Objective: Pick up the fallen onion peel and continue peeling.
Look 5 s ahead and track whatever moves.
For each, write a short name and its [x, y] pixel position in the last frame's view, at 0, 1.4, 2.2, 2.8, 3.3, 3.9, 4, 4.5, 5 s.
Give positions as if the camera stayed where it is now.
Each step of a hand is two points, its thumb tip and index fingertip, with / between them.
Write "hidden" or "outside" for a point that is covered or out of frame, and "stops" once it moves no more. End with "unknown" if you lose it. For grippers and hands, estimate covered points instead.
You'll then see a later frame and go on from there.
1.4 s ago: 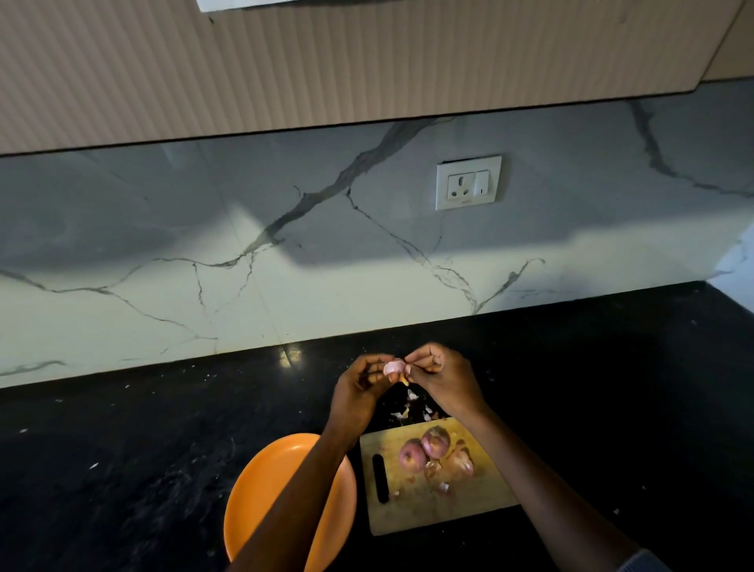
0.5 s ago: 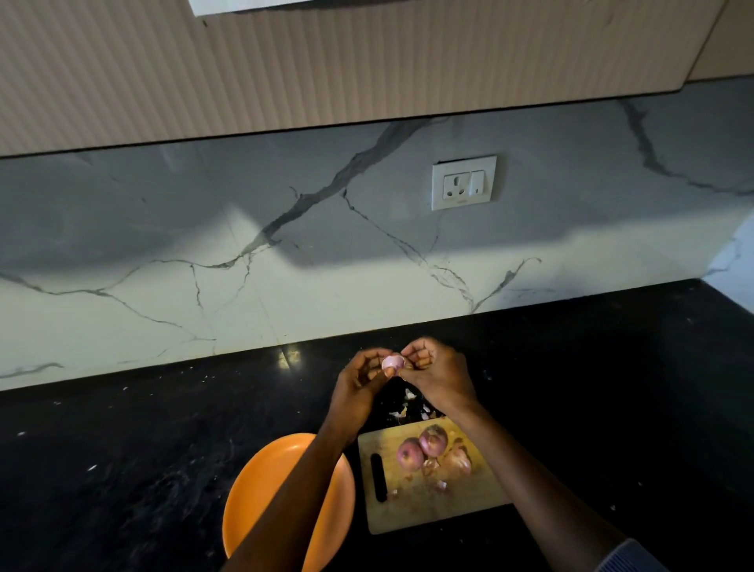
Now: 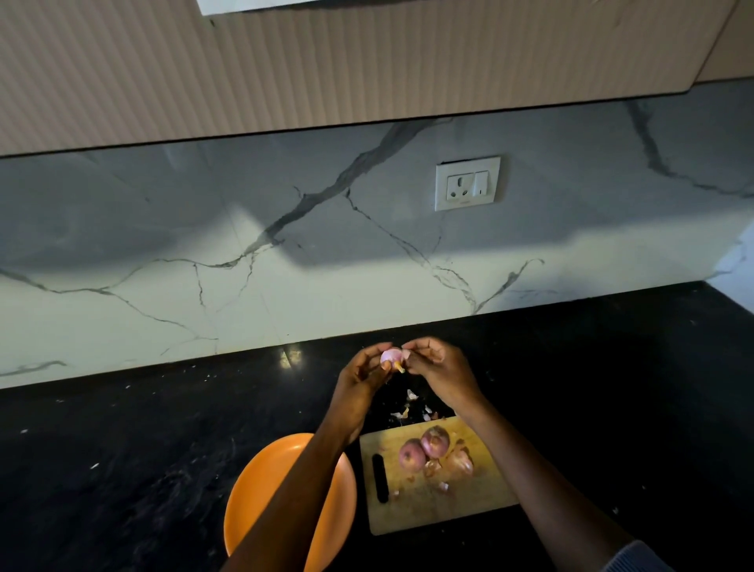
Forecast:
left hand: [389, 363]/[391, 348] [388, 354]/[391, 344] [389, 356]/[399, 351] [397, 358]/[395, 351] [401, 359]/[399, 354] [399, 355]/[400, 350] [399, 356]/[402, 351] [397, 359]/[399, 352] [405, 354]/[402, 348]
right hand: [400, 356]/[402, 349] [418, 351]/[413, 348] [407, 355]/[404, 347] [410, 356]/[406, 348] [400, 362]/[408, 358] [403, 352]/[402, 349] [412, 351]/[406, 351] stops

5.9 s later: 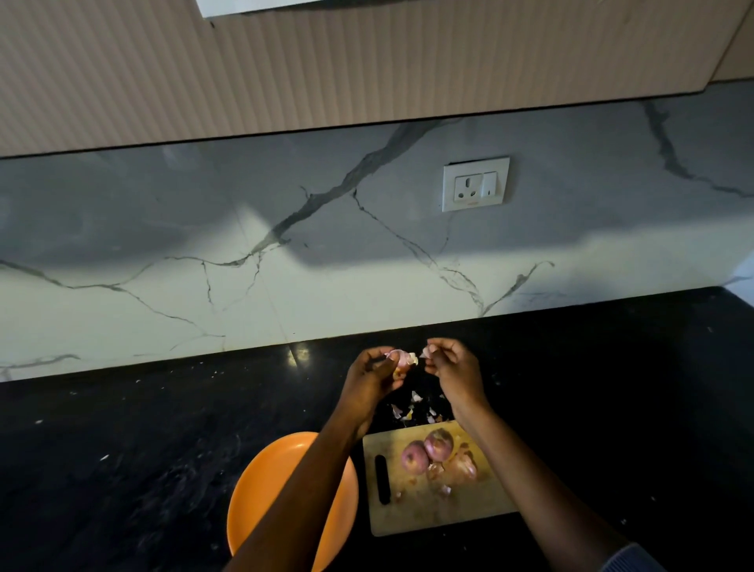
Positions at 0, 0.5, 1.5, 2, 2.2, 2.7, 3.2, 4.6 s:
right hand: [432, 346]/[427, 344] [416, 358]/[410, 344] [408, 367]/[413, 359] [406, 363]/[402, 353] [410, 367]/[407, 358] [402, 368]/[411, 362] [404, 359]/[408, 351] [402, 369]/[398, 355]

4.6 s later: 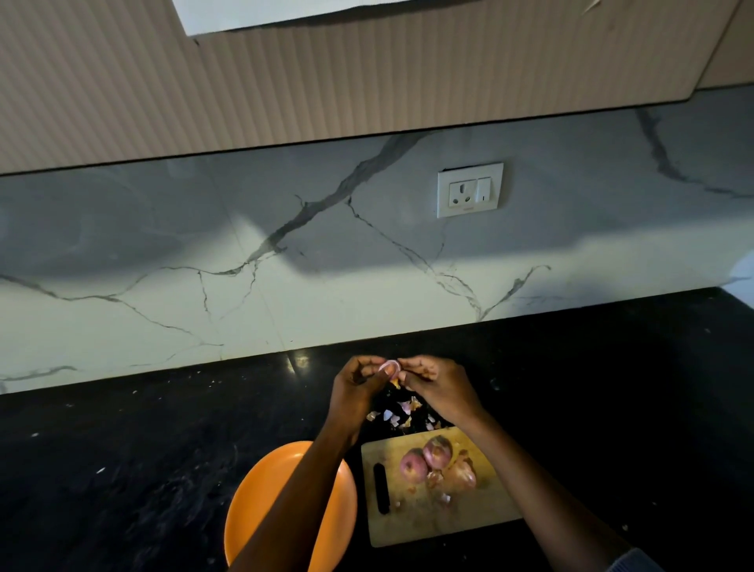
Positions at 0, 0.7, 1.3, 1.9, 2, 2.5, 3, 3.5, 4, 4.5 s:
large pale piece of onion peel: hidden hidden hidden hidden hidden hidden [412, 368] [409, 370] [417, 372] [410, 389]
right hand: [399, 376]/[395, 362] [401, 381]/[405, 372] [404, 374]/[405, 368] [392, 382]/[393, 361] [397, 383]/[394, 363] [405, 370]/[402, 365] [411, 368]/[404, 365] [405, 367]/[394, 359] [396, 392]/[406, 378] [405, 391]/[406, 388]

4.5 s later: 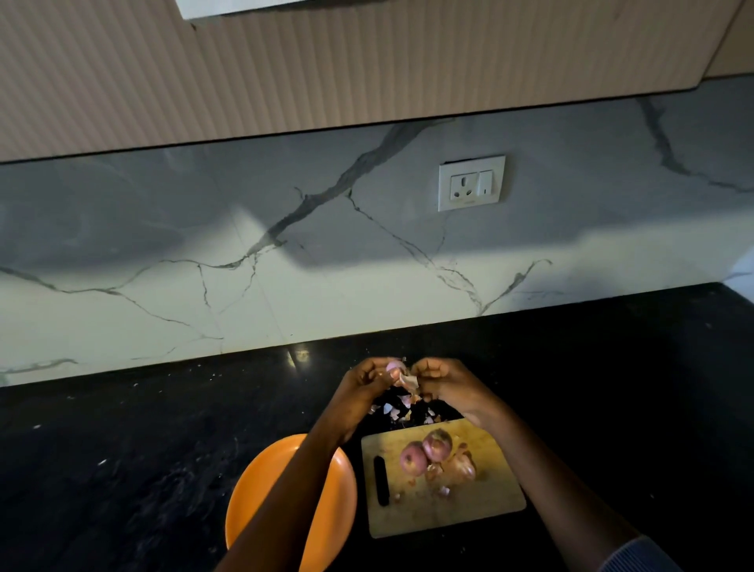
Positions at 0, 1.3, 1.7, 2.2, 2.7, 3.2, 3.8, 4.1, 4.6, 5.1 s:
small pink onion: [396, 370] [391, 377] [392, 376] [391, 371] [388, 383] [383, 394] [384, 387] [390, 387] [382, 378] [388, 384]
large pale piece of onion peel: [410, 382] [400, 415] stops
left hand: [392, 375]/[398, 368] [388, 370]/[398, 377] [392, 372]/[393, 370] [397, 378]/[394, 366] [394, 390]/[389, 372] [391, 402]/[383, 387] [390, 394]/[383, 384] [394, 393]/[387, 382] [387, 390]/[377, 375] [397, 399]/[383, 380]
right hand: [405, 384]/[406, 381] [399, 382]/[395, 365] [402, 378]/[404, 373] [405, 367]/[404, 366] [413, 378]/[414, 376] [420, 417]/[407, 412] [389, 385]/[386, 378] [399, 378]/[393, 378] [414, 374]/[406, 372] [400, 376]/[398, 377]

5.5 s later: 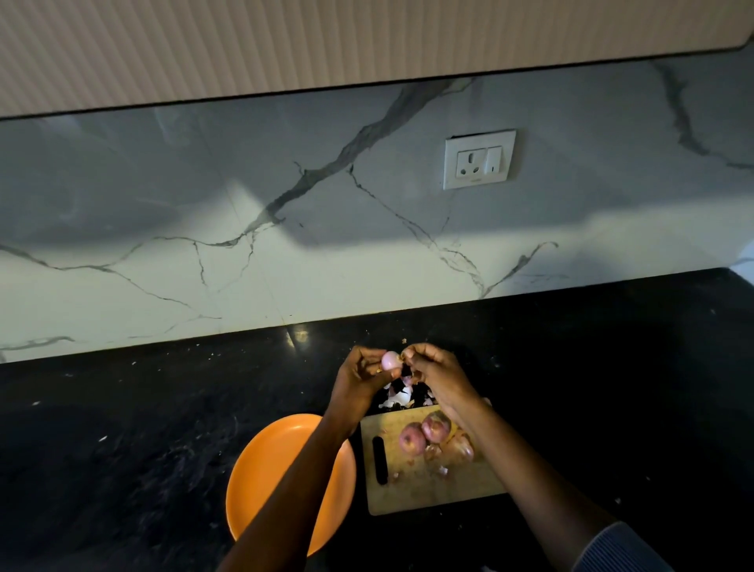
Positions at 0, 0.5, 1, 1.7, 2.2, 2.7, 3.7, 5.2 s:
left hand: [395, 372]/[385, 360] [384, 356]/[393, 359] [398, 364]/[400, 357] [395, 382]/[384, 362] [399, 371]/[390, 357] [394, 369]/[390, 354] [390, 358]/[394, 348] [386, 354]/[400, 360]

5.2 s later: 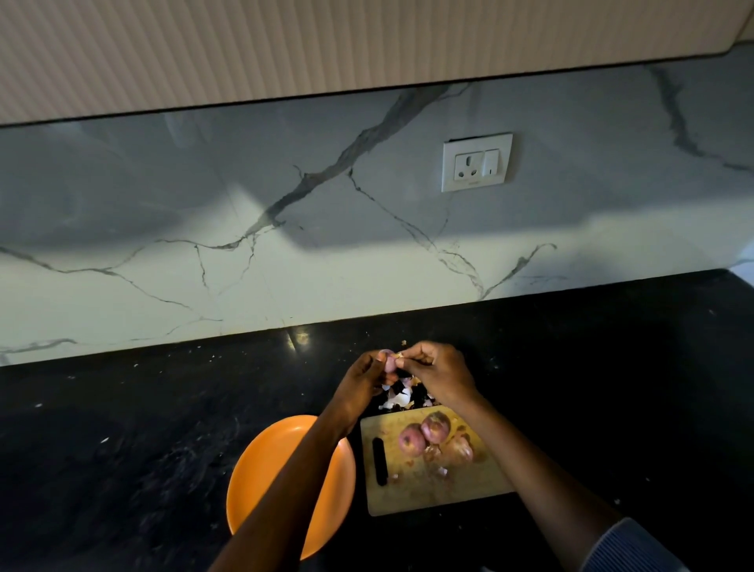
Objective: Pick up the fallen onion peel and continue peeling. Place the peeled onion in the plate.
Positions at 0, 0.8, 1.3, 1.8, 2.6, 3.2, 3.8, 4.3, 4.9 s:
small pink onion: [390, 362] [389, 358] [390, 363] [393, 367] [389, 367] [378, 373] [370, 388] [368, 385] [322, 427]
left hand: [385, 354]/[398, 361] [394, 359]/[394, 360] [388, 357]/[397, 362] [391, 359]/[400, 364] [386, 361]/[389, 363] [371, 368]/[373, 374] [378, 382]/[369, 388] [374, 394]/[367, 387] [315, 430]/[309, 415]
right hand: [395, 361]/[398, 358] [403, 360]/[404, 359] [399, 363]/[398, 358] [404, 363]/[403, 362] [411, 367]/[404, 356] [425, 361]/[411, 357] [414, 378]/[406, 365] [381, 386]/[379, 382] [321, 440]/[317, 418]

